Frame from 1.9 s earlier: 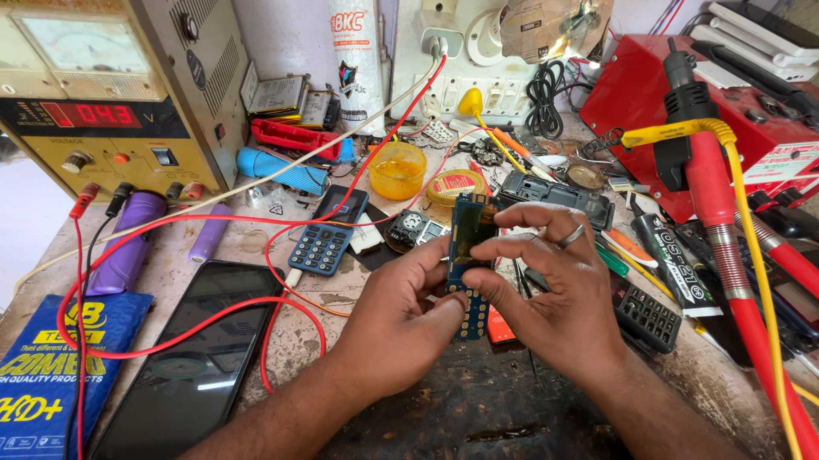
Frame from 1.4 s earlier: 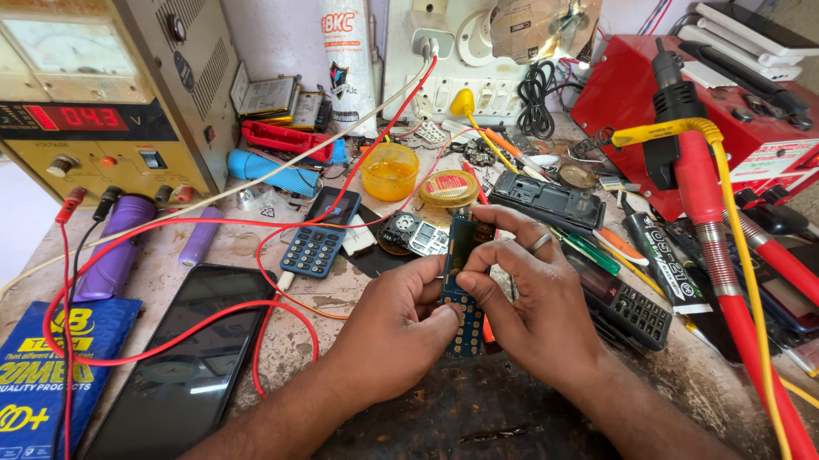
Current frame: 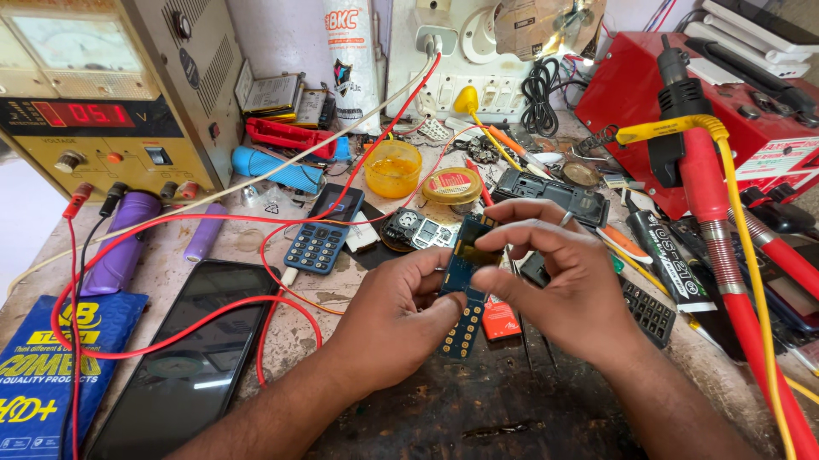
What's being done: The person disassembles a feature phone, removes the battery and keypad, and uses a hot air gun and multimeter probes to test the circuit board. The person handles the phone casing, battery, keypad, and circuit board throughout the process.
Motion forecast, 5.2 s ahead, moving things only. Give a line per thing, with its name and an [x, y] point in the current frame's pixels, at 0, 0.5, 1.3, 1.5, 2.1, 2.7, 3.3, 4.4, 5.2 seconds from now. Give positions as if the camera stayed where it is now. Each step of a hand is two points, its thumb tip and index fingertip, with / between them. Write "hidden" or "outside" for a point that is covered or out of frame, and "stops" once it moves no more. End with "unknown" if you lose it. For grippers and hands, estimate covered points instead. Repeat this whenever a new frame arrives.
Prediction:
blue phone circuit board: [467, 287] [503, 248] [511, 254] [515, 252] [515, 253] [517, 253] [507, 256] [493, 272] [463, 228]
left hand: [465, 299]/[486, 271] [466, 273]/[492, 241] [490, 306]/[486, 226] [485, 305]/[475, 217] [483, 303]/[463, 208] [484, 302]/[463, 209] [479, 307]/[471, 223] [478, 296]/[478, 236] [447, 261]/[434, 200]
right hand: [480, 281]/[483, 248] [508, 243]/[526, 227] [517, 235]/[517, 206] [522, 235]/[519, 203] [522, 232]/[519, 201] [524, 232]/[521, 196] [517, 240]/[519, 211] [499, 245]/[493, 227] [517, 239]/[491, 217]

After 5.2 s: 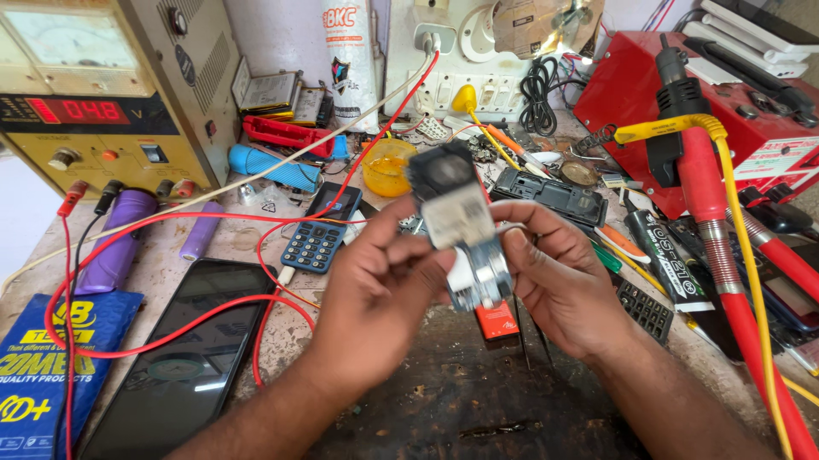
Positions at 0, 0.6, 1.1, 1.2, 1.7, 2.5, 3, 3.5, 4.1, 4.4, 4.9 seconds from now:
blue phone circuit board: [461, 227] [423, 201] [421, 210] [427, 218] [404, 232] [405, 236] [396, 221] [399, 233] [351, 202] [360, 205] [317, 187]
black phone casing: [552, 197] [552, 197] [552, 197] [552, 197] [552, 197] [552, 197] [552, 197] [552, 197] [539, 186] [542, 181] [603, 210]
left hand: [445, 261]/[432, 200] [422, 234]/[406, 182] [413, 236]/[404, 200] [420, 243]/[396, 196] [421, 240]/[447, 220] [429, 249]/[437, 234] [432, 244]/[409, 200] [436, 251]/[412, 219] [393, 211]/[354, 175] [402, 215]/[373, 185] [361, 190]/[314, 152]
right hand: [515, 238]/[489, 217] [482, 265]/[478, 222] [478, 278]/[481, 231] [476, 289]/[478, 240] [469, 297]/[474, 246] [452, 314]/[451, 282] [620, 165]/[644, 152] [602, 125]/[632, 121] [532, 222]/[551, 180] [543, 206]/[567, 188] [583, 221]/[640, 212]

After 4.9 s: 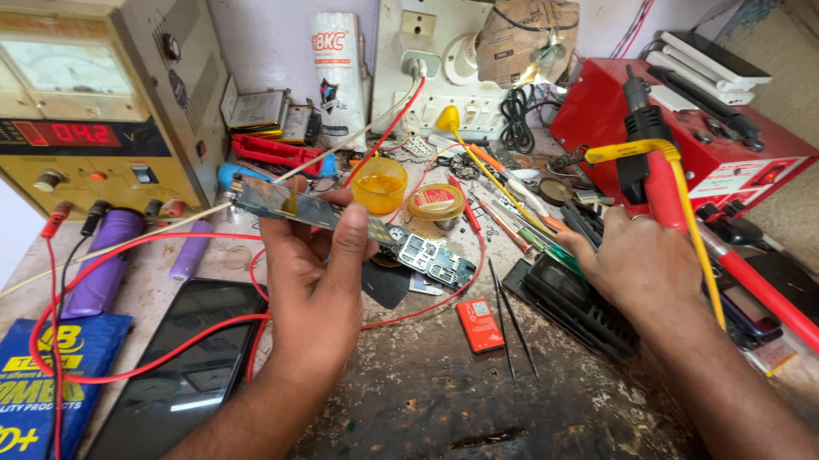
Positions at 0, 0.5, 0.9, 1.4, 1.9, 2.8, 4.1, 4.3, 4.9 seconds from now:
blue phone circuit board: [315, 213] [298, 208] [311, 209] [307, 220] [376, 253] [373, 244] [380, 262] [380, 260] [383, 250]
yellow soldering iron: [618, 151] [618, 151] [618, 151] [618, 151] [618, 151] [682, 154] [586, 281] [584, 282] [620, 276]
circuit board with silver shields: [430, 257] [421, 252] [452, 235] [451, 253] stops
small round solder tin: hidden [390, 251] [390, 251] [414, 232] [456, 311] [447, 328] stops
left hand: [357, 216]/[311, 179] [341, 215]/[289, 172] [352, 218]/[307, 174] [317, 214]/[333, 205] [389, 240]/[401, 248] [401, 246]/[387, 225] [405, 279]/[405, 272] [406, 276]/[405, 274] [394, 261]/[407, 239]
right hand: [567, 239]/[619, 231] [431, 276]/[449, 237] [452, 265]/[476, 242] [408, 261]/[422, 206] [461, 344]/[461, 282] [655, 153]/[657, 156] [575, 274]/[567, 274] [578, 276]/[568, 276] [617, 272]/[603, 270]

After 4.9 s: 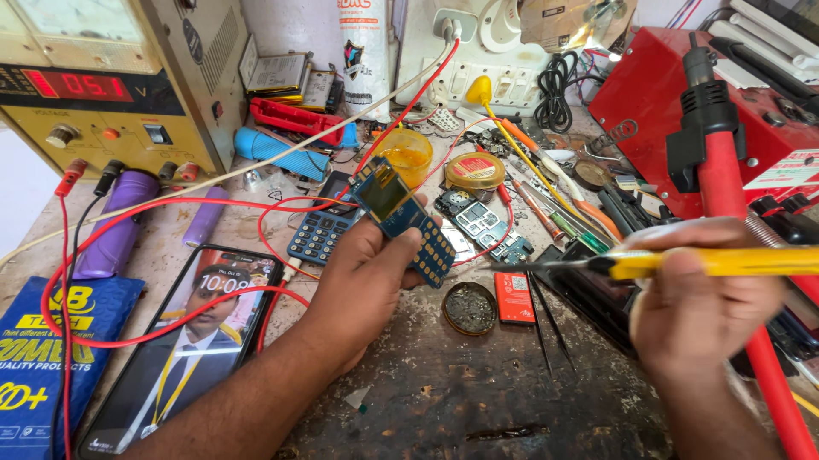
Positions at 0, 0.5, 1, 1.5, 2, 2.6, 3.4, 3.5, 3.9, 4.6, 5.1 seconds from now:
blue phone circuit board: [403, 221] [401, 213] [404, 212] [402, 210] [391, 200] stops
yellow soldering iron: [678, 263] [659, 298] [655, 298] [650, 312] [637, 314] [643, 311] [646, 305] [646, 310] [646, 310] [641, 310] [637, 313]
left hand: [415, 233]/[429, 211] [413, 228]/[432, 220] [416, 228]/[434, 226] [414, 227]/[431, 230] [408, 219]/[421, 224] stops
right hand: [674, 258]/[652, 255] [687, 300]/[682, 293] [678, 300]/[673, 290] [657, 305]/[652, 286] [634, 311]/[626, 286] [658, 307]/[647, 286] [657, 303]/[653, 287] [658, 304]/[650, 285] [658, 309]/[650, 284] [651, 309]/[644, 284] [644, 310]/[639, 290]

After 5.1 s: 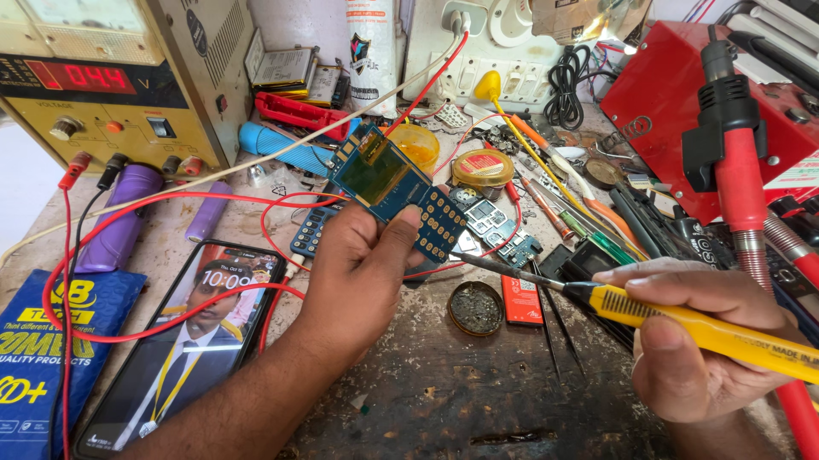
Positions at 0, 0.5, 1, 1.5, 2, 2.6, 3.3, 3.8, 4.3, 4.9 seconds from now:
blue phone circuit board: [398, 194] [400, 194] [409, 205] [431, 231] [445, 242] [461, 262] [452, 230] [439, 294] [440, 319] [454, 344]
yellow soldering iron: [658, 318] [660, 317] [712, 299] [792, 357] outside [750, 109] [703, 137] stops
left hand: [415, 216]/[430, 222] [416, 216]/[431, 220] [419, 218]/[430, 217] [435, 238]/[430, 196] [443, 241]/[443, 199] [456, 262]/[411, 165] [461, 245]/[400, 156] [438, 273]/[416, 221] [439, 320]/[421, 242] [430, 388]/[409, 292]
right hand: [662, 315]/[656, 293] [672, 316]/[662, 291] [752, 299]/[730, 279] [745, 393]/[738, 386] outside [700, 111]/[723, 110] [495, 298]/[475, 324] [559, 244]/[562, 239] [547, 129]/[544, 103] [505, 183]/[519, 161]

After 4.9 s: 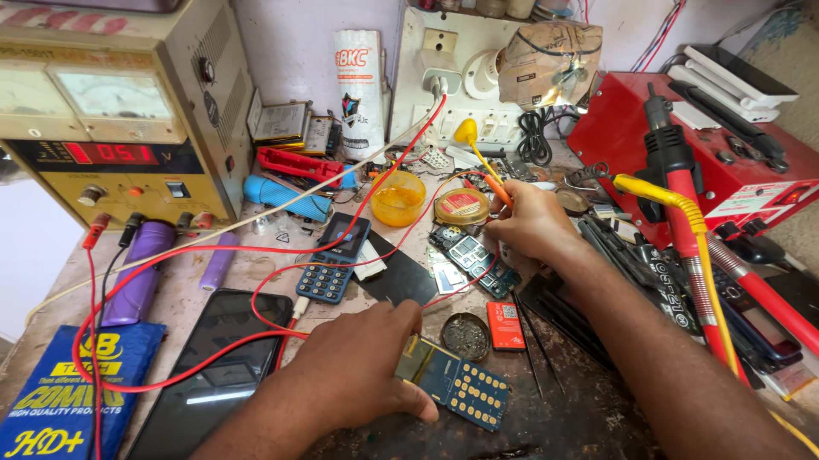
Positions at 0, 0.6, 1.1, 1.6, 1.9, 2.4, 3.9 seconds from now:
blue phone circuit board: [450, 381] [466, 402] stops
red test probe: [498, 230] [467, 170] [469, 249] [430, 353] hidden hidden [380, 400]
orange test probe: [503, 194] [524, 196] [510, 234] [692, 304] outside [800, 427] [587, 399]
left hand: [432, 422]/[409, 336] [480, 329]/[458, 248] [463, 315]/[461, 292] [454, 348]/[467, 333] outside [4, 116]/[76, 111] [415, 417]/[409, 396]
right hand: [489, 230]/[500, 210] [501, 235]/[494, 215] [466, 253]/[463, 245] [640, 252]/[634, 238] outside [680, 369]/[650, 341] [528, 398]/[523, 381]

